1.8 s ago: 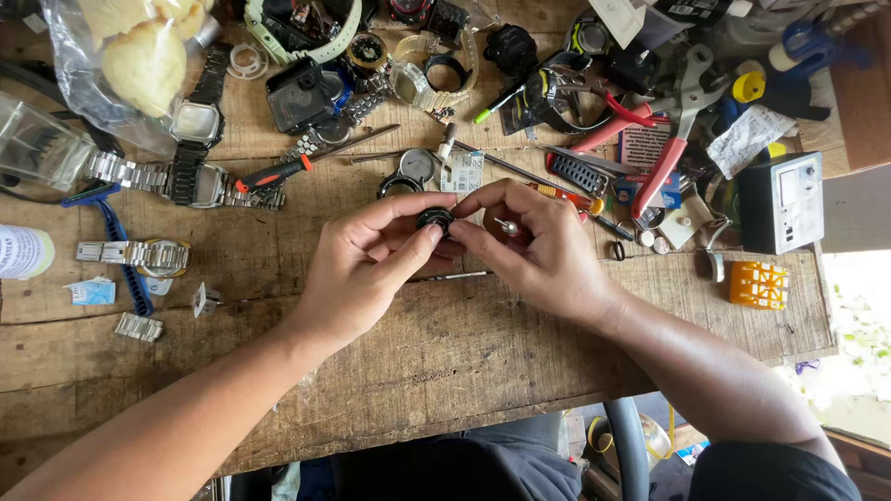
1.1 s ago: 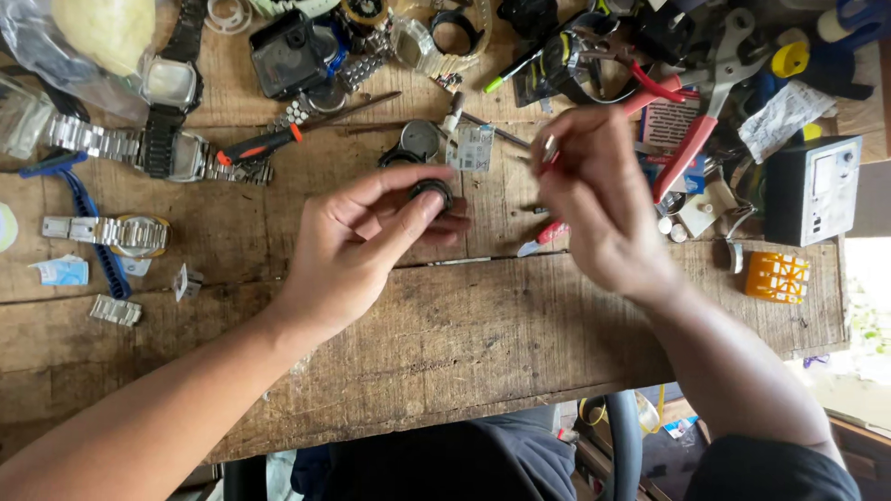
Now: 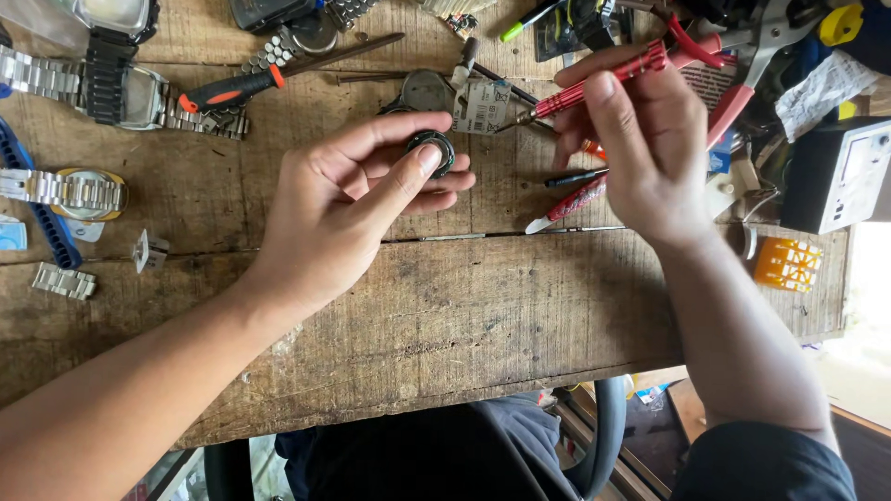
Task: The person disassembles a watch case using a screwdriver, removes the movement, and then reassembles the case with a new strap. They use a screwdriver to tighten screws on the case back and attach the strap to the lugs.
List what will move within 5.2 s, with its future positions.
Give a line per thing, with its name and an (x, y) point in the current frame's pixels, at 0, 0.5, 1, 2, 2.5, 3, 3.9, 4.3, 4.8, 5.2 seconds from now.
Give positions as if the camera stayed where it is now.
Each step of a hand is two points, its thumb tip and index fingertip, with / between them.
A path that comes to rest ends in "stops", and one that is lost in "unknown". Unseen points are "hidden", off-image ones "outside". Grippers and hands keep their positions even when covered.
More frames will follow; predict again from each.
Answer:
red metal precision screwdriver: (592, 86) (568, 105) (572, 103) (586, 148) (576, 155) (569, 159) (555, 175) (551, 175) (543, 176) (540, 183)
right hand: (597, 80)/(566, 87) (564, 98)/(543, 100) (567, 96)/(546, 99) (595, 143)/(567, 128) (579, 159)/(562, 143) (573, 162)/(562, 155) (533, 171)/(547, 150) (517, 182)/(532, 158) (508, 183)/(529, 152) (505, 184)/(513, 166)

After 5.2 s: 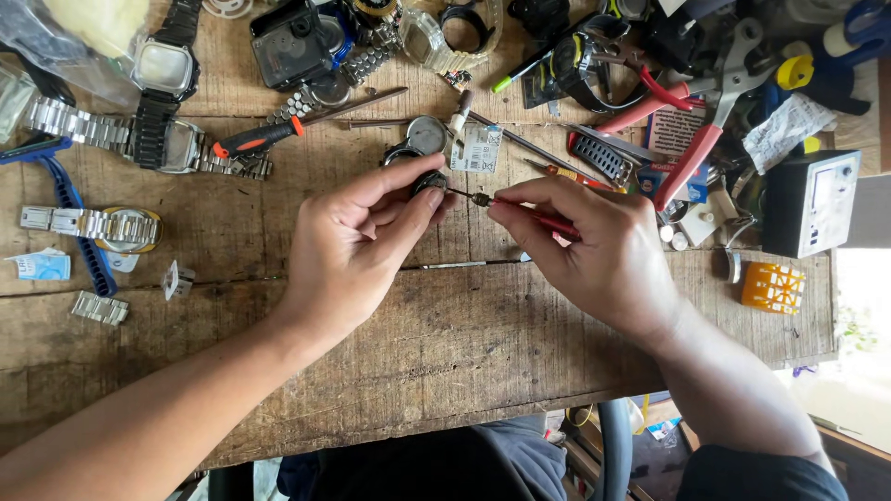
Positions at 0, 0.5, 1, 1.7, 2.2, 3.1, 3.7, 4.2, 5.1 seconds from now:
round black watch movement: (429, 186) (431, 190) (435, 193) (439, 195) (438, 196) (446, 197) stops
red metal precision screwdriver: (529, 216) (528, 218) (532, 219) (536, 221) (535, 227) (547, 234) (538, 235) (538, 234) (529, 234)
left hand: (437, 209)/(442, 158) (439, 212)/(445, 165) (444, 216)/(450, 169) (449, 215)/(452, 172) stops
right hand: (498, 216)/(505, 201) (492, 222)/(501, 199) (490, 222)/(503, 202) (493, 222)/(501, 202) (489, 231)/(496, 200) (503, 229)/(507, 215) (501, 234)/(515, 215) (509, 226)/(509, 211) (497, 233)/(505, 204)

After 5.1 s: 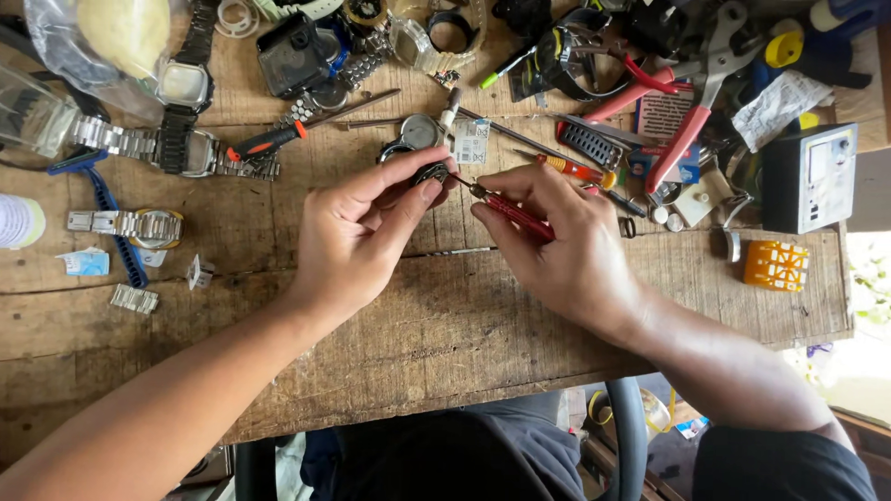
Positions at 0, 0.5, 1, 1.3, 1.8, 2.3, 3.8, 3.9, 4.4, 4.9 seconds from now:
round black watch movement: (432, 175) (429, 176) (430, 179) (431, 179) (431, 180) (432, 180) (430, 182) (431, 182) (449, 199) (471, 211)
left hand: (433, 194)/(441, 154) (432, 194)/(442, 157) (435, 196)/(443, 155) (436, 198)/(444, 160) (435, 199)/(445, 159) (436, 200)/(446, 161) (435, 201)/(441, 158) (436, 201)/(444, 161) (448, 219)/(450, 149) (458, 244)/(479, 187)
right hand: (483, 213)/(489, 186) (486, 207)/(489, 193) (495, 203)/(486, 201) (490, 206)/(492, 195) (488, 208)/(491, 194) (473, 222)/(489, 177) (484, 210)/(493, 197) (483, 210)/(488, 196) (473, 225)/(485, 163) (473, 239)/(489, 188)

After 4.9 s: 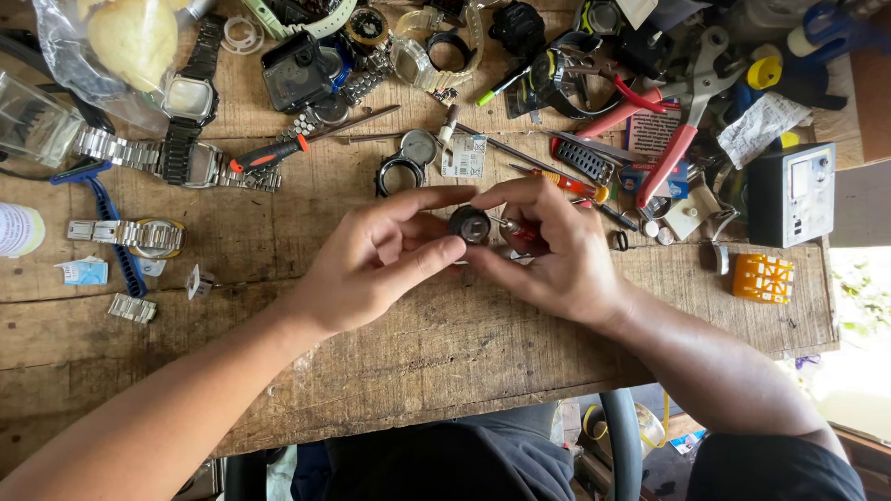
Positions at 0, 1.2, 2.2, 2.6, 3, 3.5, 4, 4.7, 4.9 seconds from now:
round black watch movement: (469, 224) (471, 250) (429, 193) (429, 192) (429, 193) (428, 190) (427, 187) (435, 199) (441, 208)
red metal precision screwdriver: (522, 235) (530, 262) (550, 181) (536, 187) (533, 190) (536, 191) (537, 191) (557, 180) (545, 195)
left hand: (457, 256)/(477, 201) (451, 264)/(486, 231) (412, 213)/(444, 175) (413, 212)/(442, 171) (413, 212)/(445, 174) (413, 204)/(446, 173) (410, 197)/(446, 172) (419, 209)/(455, 187) (421, 221)/(457, 194)
right hand: (470, 252)/(486, 202) (469, 277)/(488, 221) (526, 178)/(521, 161) (526, 193)/(516, 181) (513, 197)/(500, 180) (513, 198)/(503, 180) (514, 200)/(509, 181) (532, 180)/(532, 165) (520, 196)/(522, 178)

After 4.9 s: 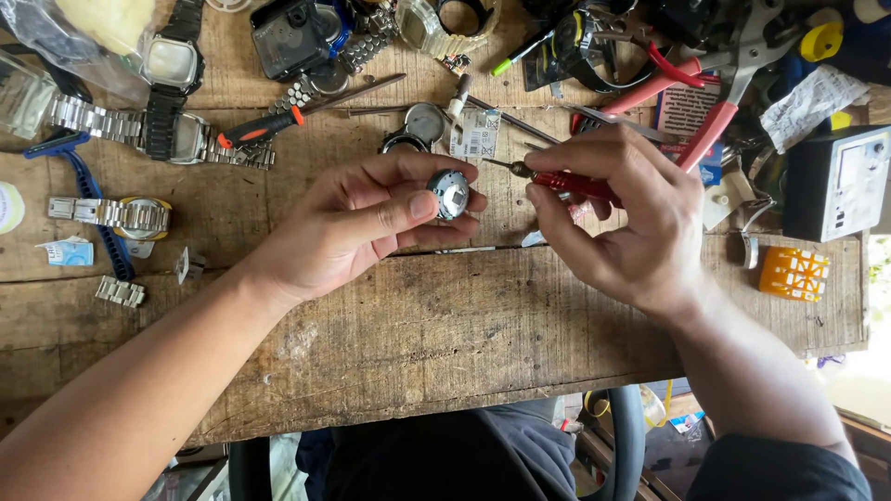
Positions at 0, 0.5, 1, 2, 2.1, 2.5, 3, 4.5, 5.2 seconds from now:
round black watch movement: (448, 195) (443, 176) (427, 157) (429, 160) (431, 162) (457, 201) (454, 180) (431, 158) (460, 193)
red metal precision screwdriver: (567, 182) (567, 164) (525, 229) (552, 203) (563, 198) (563, 198) (565, 172) (531, 212) (571, 188)
left hand: (426, 209)/(467, 179) (419, 194)/(458, 160) (408, 172)/(442, 139) (414, 177)/(445, 135) (413, 180)/(446, 137) (434, 215)/(477, 181) (432, 193)/(466, 163) (412, 177)/(445, 136) (441, 215)/(475, 175)
right hand: (538, 182)/(541, 162) (545, 170)/(546, 149) (510, 241)/(497, 228) (529, 216)/(524, 197) (541, 211)/(538, 185) (541, 208)/(535, 182) (537, 172)/(540, 150) (512, 226)/(504, 208) (549, 196)/(542, 169)

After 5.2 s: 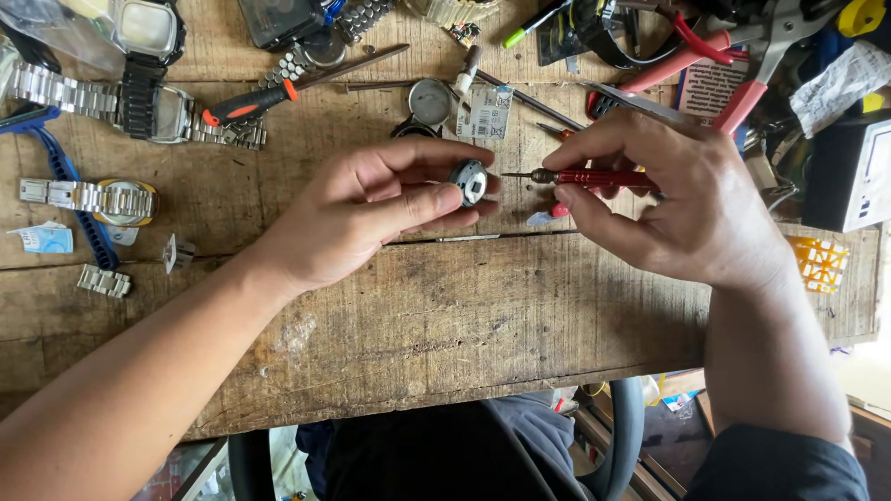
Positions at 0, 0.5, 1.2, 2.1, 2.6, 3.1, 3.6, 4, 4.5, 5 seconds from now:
round black watch movement: (469, 182) (475, 194) stops
red metal precision screwdriver: (590, 178) (577, 185) (577, 186) (578, 186) (578, 185) (578, 185) (579, 185) (579, 184) (579, 193) (578, 195)
left hand: (448, 206)/(486, 163) (458, 216)/(493, 173) (460, 222)/(495, 176) (463, 225)/(496, 179) (467, 230)/(495, 181) (466, 228)/(493, 176) (468, 228)/(494, 176) (467, 230)/(492, 183) (478, 236)/(488, 179) (478, 236)/(490, 179)
right hand: (565, 186)/(559, 157) (548, 196)/(547, 166) (548, 198)/(543, 169) (550, 196)/(542, 167) (553, 195)/(544, 167) (551, 195)/(547, 167) (551, 197)/(548, 164) (554, 193)/(542, 166) (539, 206)/(545, 178) (542, 209)/(544, 180)

